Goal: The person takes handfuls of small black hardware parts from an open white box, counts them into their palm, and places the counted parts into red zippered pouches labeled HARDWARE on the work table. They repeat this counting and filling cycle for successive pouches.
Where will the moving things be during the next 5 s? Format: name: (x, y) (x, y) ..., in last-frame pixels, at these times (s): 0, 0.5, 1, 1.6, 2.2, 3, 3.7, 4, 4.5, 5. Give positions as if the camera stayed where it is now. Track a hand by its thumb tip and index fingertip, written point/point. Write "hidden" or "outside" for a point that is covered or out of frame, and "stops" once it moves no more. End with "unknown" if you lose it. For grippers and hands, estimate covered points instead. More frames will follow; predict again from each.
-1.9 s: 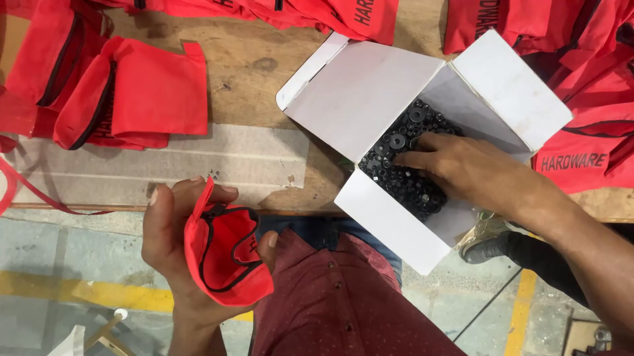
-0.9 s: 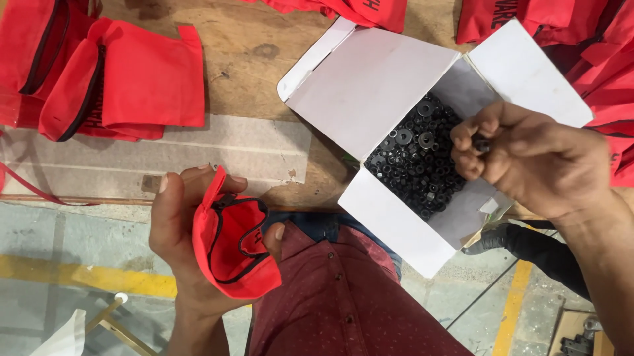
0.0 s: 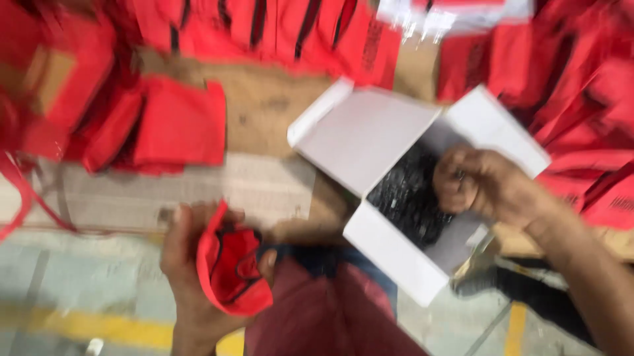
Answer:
red zippered HARDWARE pouch: (233, 269) (228, 269) (229, 270) (254, 275) (257, 269) stops
left hand: (273, 257)/(176, 216) (267, 256)/(175, 217) (264, 257)/(173, 218) (289, 262)/(204, 221) (292, 256)/(209, 213) (291, 258)/(211, 214) (290, 255)/(208, 213) (289, 256)/(208, 214) (290, 256)/(211, 214) (295, 257)/(216, 215)
right hand: (456, 158)/(458, 173) (406, 209)/(394, 197) (398, 214)/(396, 201) (486, 149)/(427, 158) (482, 137)/(424, 156) (416, 198)/(400, 186) (473, 153)/(479, 165) (434, 166)/(426, 182) (414, 188)/(414, 180) (451, 166)/(449, 178)

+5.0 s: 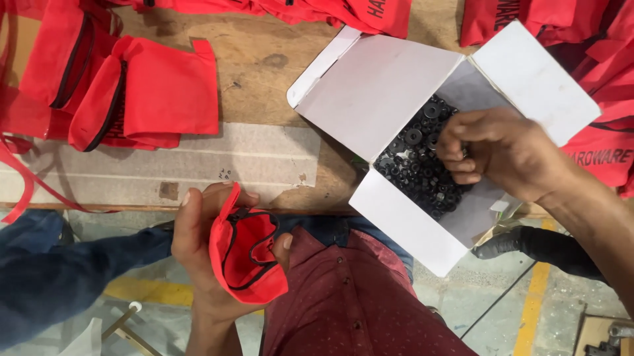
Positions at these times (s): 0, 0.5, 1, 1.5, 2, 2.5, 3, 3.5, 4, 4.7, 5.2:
red zippered HARDWARE pouch: (248, 253) (249, 253) (259, 253) (259, 253) (262, 250) (258, 243) (267, 246) stops
left hand: (290, 237)/(191, 198) (292, 239)/(193, 198) (298, 241)/(208, 199) (300, 237)/(206, 198) (305, 232)/(210, 194) (302, 226)/(203, 190) (304, 234)/(217, 187) stops
right hand: (468, 133)/(465, 148) (425, 169)/(421, 156) (409, 170)/(410, 159) (409, 167)/(406, 153) (411, 161)/(405, 147) (402, 148)/(393, 157) (528, 112)/(448, 106) (481, 175)/(445, 119) (504, 164)/(449, 114) (499, 125)/(444, 124) (462, 172)/(441, 123)

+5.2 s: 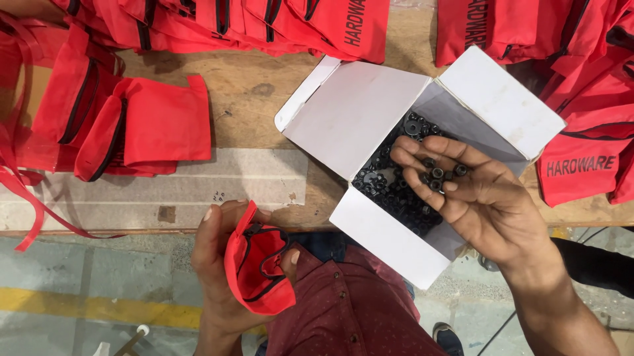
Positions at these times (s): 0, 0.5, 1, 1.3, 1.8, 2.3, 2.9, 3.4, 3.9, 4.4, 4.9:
red zippered HARDWARE pouch: (259, 265) (260, 263) (262, 262) (261, 260) (248, 264) (260, 260) (266, 257) stops
left hand: (297, 253)/(213, 214) (298, 250)/(214, 212) (298, 249)/(217, 210) (299, 249)/(217, 209) (285, 250)/(198, 213) (296, 247)/(216, 208) (301, 244)/(225, 202) stops
right hand: (449, 188)/(425, 142) (461, 195)/(429, 140) (479, 140)/(452, 147) (400, 170)/(401, 165) (394, 177)/(392, 158) (494, 146)/(474, 174) (459, 192)/(426, 142) (450, 184)/(427, 143) (455, 199)/(423, 144) (467, 184)/(424, 143) (467, 171)/(426, 141)

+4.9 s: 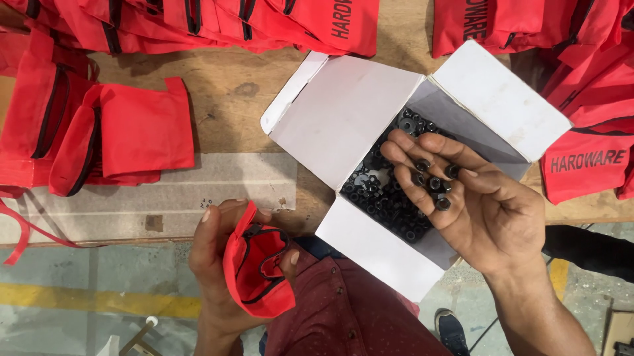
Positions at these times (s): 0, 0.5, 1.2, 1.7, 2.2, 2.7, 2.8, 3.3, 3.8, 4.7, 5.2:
red zippered HARDWARE pouch: (258, 267) (258, 268) (258, 267) (258, 267) (259, 267) (260, 268) (259, 269) (278, 247) (276, 225) (244, 225) (219, 241)
handful of small black nuts: (436, 183) (436, 182) (435, 180) (434, 180) (431, 179) (433, 180) (432, 181) (444, 192) (325, 213) hidden hidden
left hand: (296, 252)/(211, 215) (295, 252)/(210, 215) (296, 251)/(210, 214) (296, 251)/(211, 212) (298, 249)/(212, 213) (297, 253)/(211, 216) (299, 254)/(213, 215) (313, 254)/(262, 202) (311, 239)/(250, 186) (297, 232)/(187, 188) (252, 261)/(147, 171)
right hand: (469, 172)/(425, 140) (473, 158)/(424, 139) (460, 193)/(422, 138) (460, 188)/(420, 139) (448, 180)/(417, 139) (451, 197)/(420, 140) (451, 200)/(419, 141) (453, 169)/(415, 157) (316, 193)/(299, 192) (269, 203)/(263, 208) (257, 223)/(181, 177)

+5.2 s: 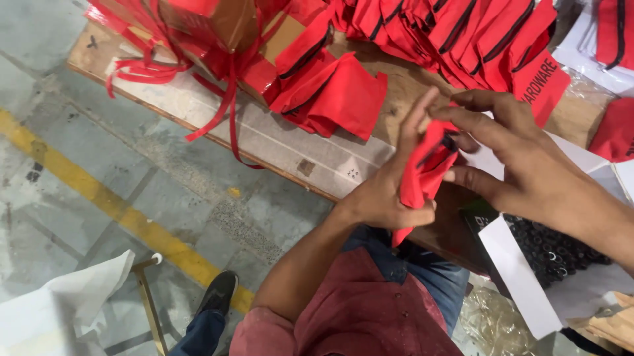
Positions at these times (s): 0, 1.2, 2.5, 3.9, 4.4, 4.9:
red zippered HARDWARE pouch: (424, 173) (421, 158) (349, 79) hidden hidden (343, 65)
red zippered fabric pouch: (349, 97) (293, 40) (350, 49) stops
left hand: (432, 202)/(420, 97) (289, 77)/(278, 68) (357, 115)/(343, 83) (347, 71)/(337, 61) unknown
right hand: (460, 174)/(449, 111) (463, 152)/(466, 132) (588, 196)/(580, 184) unknown

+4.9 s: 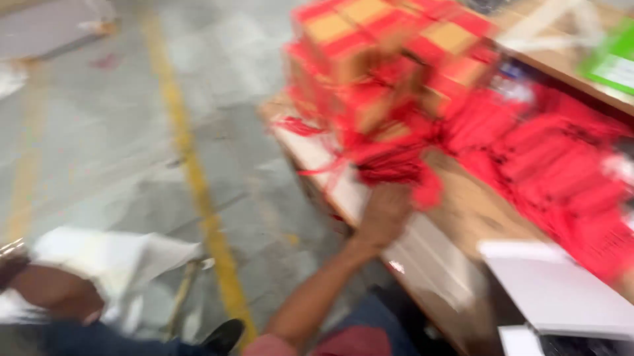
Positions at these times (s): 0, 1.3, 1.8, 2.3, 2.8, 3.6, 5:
red zippered HARDWARE pouch: (406, 176) (434, 199) stops
left hand: (413, 210)/(412, 195) (570, 329)/(615, 351) (571, 334)/outside (555, 319)/(607, 350) (557, 325)/outside (555, 324)/outside (558, 325)/(622, 354)

